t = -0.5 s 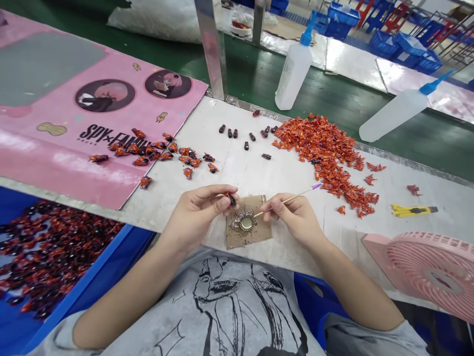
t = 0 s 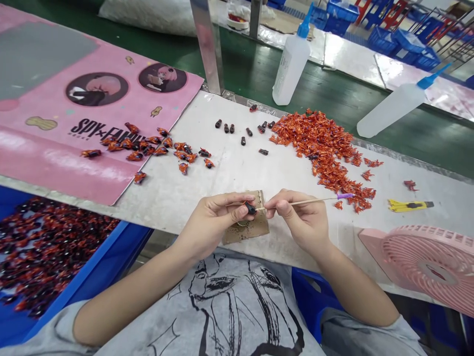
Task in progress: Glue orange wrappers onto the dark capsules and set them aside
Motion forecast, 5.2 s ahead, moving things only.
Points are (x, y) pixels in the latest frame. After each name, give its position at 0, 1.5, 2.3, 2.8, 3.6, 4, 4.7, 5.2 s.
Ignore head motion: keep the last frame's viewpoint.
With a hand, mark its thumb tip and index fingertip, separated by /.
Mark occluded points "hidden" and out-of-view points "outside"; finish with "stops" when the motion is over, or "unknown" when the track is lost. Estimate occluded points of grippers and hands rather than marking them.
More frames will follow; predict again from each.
wooden glue stick with purple band: (304, 202) (311, 204) (315, 197) (356, 182) (276, 221) (262, 216) (250, 237) (243, 244)
dark capsule: (250, 210) (260, 218) (259, 219) (237, 211) (222, 202) (206, 193) (203, 202) (209, 200)
orange wrapper: hidden hidden hidden hidden (233, 197) (227, 190) (221, 199) (215, 202)
left hand: (258, 208)/(253, 198) (270, 218)/(265, 210) (270, 218)/(265, 211) (240, 208)/(237, 203) (221, 187)/(225, 183) (217, 191)/(216, 182) (218, 204)/(208, 195) (219, 202)/(218, 192)
right hand: (276, 201)/(264, 212) (282, 203)/(270, 221) (300, 191)/(280, 205) (345, 159)/(343, 175) (234, 189)/(228, 193) (227, 193)/(224, 185) (219, 207)/(215, 190) (208, 218)/(208, 194)

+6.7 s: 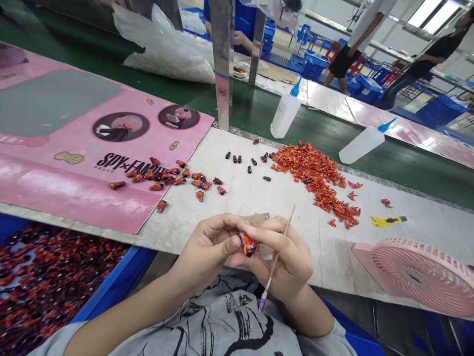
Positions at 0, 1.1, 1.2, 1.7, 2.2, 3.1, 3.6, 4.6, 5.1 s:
wooden glue stick with purple band: (277, 257) (269, 250) (270, 250) (309, 247) (311, 249) (282, 237) (284, 236) (288, 242) (283, 254)
dark capsule: (247, 244) (243, 234) (243, 232) (187, 168) hidden hidden hidden hidden hidden
orange wrapper: (249, 242) (241, 232) (240, 230) (191, 167) hidden hidden hidden hidden hidden
dark capsule: (227, 155) (227, 155) (227, 155) (227, 155) (231, 155) (221, 227) (238, 248) stops
left hand: (250, 237)/(246, 234) (244, 225)/(245, 222) (243, 228)/(243, 223) (189, 168)/(191, 169) (237, 158)/(235, 149) (230, 227)/(223, 215) (246, 250)/(238, 237) stops
right hand: (227, 256)/(241, 225) (224, 242)/(237, 218) (223, 249)/(238, 213) (299, 236)/(286, 214) (314, 233)/(283, 223) (262, 233)/(257, 245) (267, 228)/(258, 240) (264, 238)/(254, 248) (255, 246)/(248, 257)

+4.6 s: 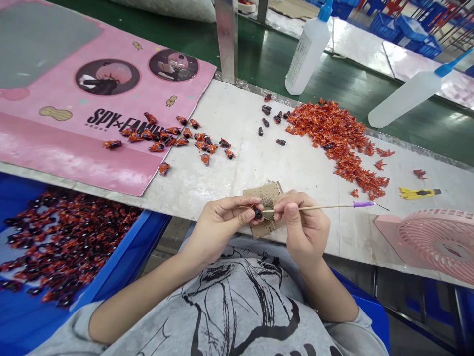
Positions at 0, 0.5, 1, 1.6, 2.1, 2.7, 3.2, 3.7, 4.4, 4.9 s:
wooden glue stick with purple band: (320, 207) (313, 220) (321, 212) (317, 219) (316, 222) (359, 230) (322, 148) (331, 208) (338, 204) (344, 210)
dark capsule: (257, 213) (257, 211) (256, 214) (260, 216) (256, 213) (258, 208) (268, 185) (299, 195) (326, 206) (334, 205)
orange wrapper: hidden hidden hidden hidden hidden hidden (320, 143) (308, 186) (326, 191) (331, 189)
left hand: (265, 213)/(259, 201) (265, 211)/(256, 202) (263, 213)/(256, 204) (265, 215)/(257, 206) (264, 213)/(255, 204) (264, 209)/(253, 201) (261, 195)/(251, 192) (302, 186)/(292, 179) (315, 194)/(313, 180) (312, 189)/(323, 186)
right hand: (289, 200)/(274, 214) (277, 210)/(268, 222) (288, 206)/(273, 217) (282, 209)/(267, 220) (279, 213)/(266, 224) (340, 208)/(314, 197) (316, 144)/(317, 146) (309, 187)/(310, 188) (326, 195)/(326, 182) (334, 197)/(335, 183)

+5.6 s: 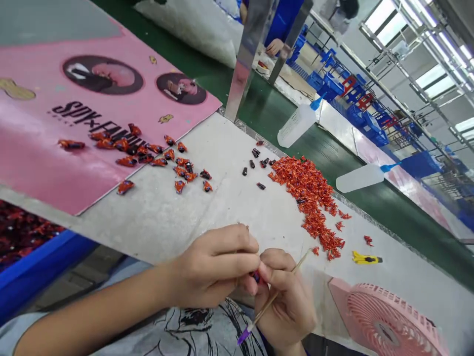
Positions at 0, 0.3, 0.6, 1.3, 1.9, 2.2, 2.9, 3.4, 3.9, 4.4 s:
wooden glue stick with purple band: (274, 296) (274, 304) (279, 302) (255, 313) (292, 301) (311, 300) (277, 282) (261, 272) (269, 288) (264, 295)
dark capsule: (254, 277) (249, 289) (245, 280) (233, 288) (196, 222) (161, 193) hidden hidden hidden hidden
orange wrapper: (259, 279) (256, 280) (251, 282) (237, 291) (200, 225) (167, 197) hidden hidden hidden hidden
dark capsule: (244, 171) (244, 171) (244, 171) (244, 171) (244, 171) (244, 171) (240, 180) (201, 237) (200, 275) (202, 273)
left hand: (264, 277)/(261, 281) (256, 291)/(253, 295) (255, 324)/(244, 286) (237, 299)/(231, 301) (195, 219)/(197, 224) (167, 184)/(175, 184) (244, 183)/(249, 187) (202, 267)/(202, 239) (206, 299)/(207, 272) (209, 293)/(210, 271)
right hand: (256, 276)/(251, 272) (245, 282)/(241, 289) (246, 285)/(245, 285) (207, 305)/(242, 304) (273, 281)/(276, 246) (313, 279)/(295, 239) (262, 271)/(243, 270) (243, 265)/(232, 274) (257, 283)/(234, 278) (238, 291)/(214, 289)

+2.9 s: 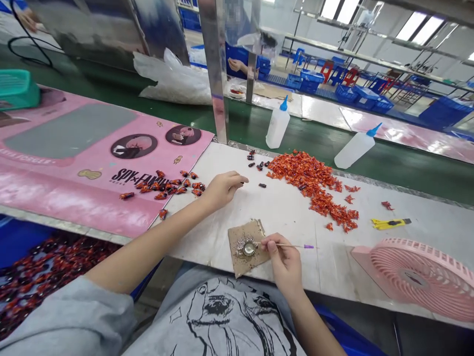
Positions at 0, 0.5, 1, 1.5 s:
wooden glue stick with purple band: (286, 245) (273, 243) (271, 241) (267, 245)
dark capsule: (241, 183) (219, 225) (225, 249) (226, 249)
left hand: (244, 183)/(249, 185) (220, 234)/(218, 222) (225, 249)/(227, 242) (228, 249)/(229, 243)
right hand: (269, 238)/(259, 246) (255, 240)/(252, 253) (258, 236)/(247, 245) (246, 243)/(234, 251)

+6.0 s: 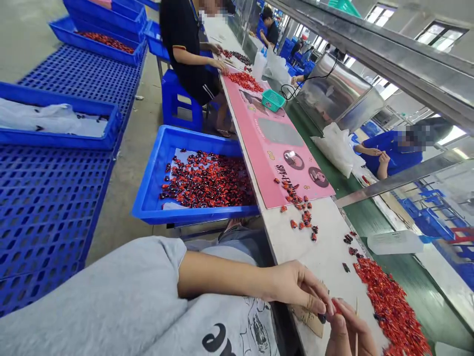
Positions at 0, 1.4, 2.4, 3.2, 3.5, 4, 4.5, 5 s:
wooden glue stick with purple band: (356, 326) (285, 305) (313, 313) (356, 329) (365, 338) (370, 342) (364, 334) (346, 323)
dark capsule: (322, 317) (238, 257) (303, 277) (341, 293) (345, 301) (347, 306) (342, 293) (312, 250)
orange wrapper: (336, 308) (275, 263) (304, 282) (345, 299) (348, 304) (350, 310) (344, 295) (314, 253)
left hand: (332, 319)/(330, 316) (239, 257)/(253, 255) (309, 282)/(307, 275) (357, 298)/(336, 295) (351, 300)/(333, 300) (345, 307)/(343, 310) (351, 287)/(329, 292) (313, 250)/(313, 251)
right hand: (335, 309)/(335, 310) (270, 262)/(277, 261) (293, 282)/(303, 276) (340, 302)/(342, 296) (341, 302)/(345, 293) (361, 310)/(341, 317) (345, 299)/(341, 292) (335, 293)/(330, 285)

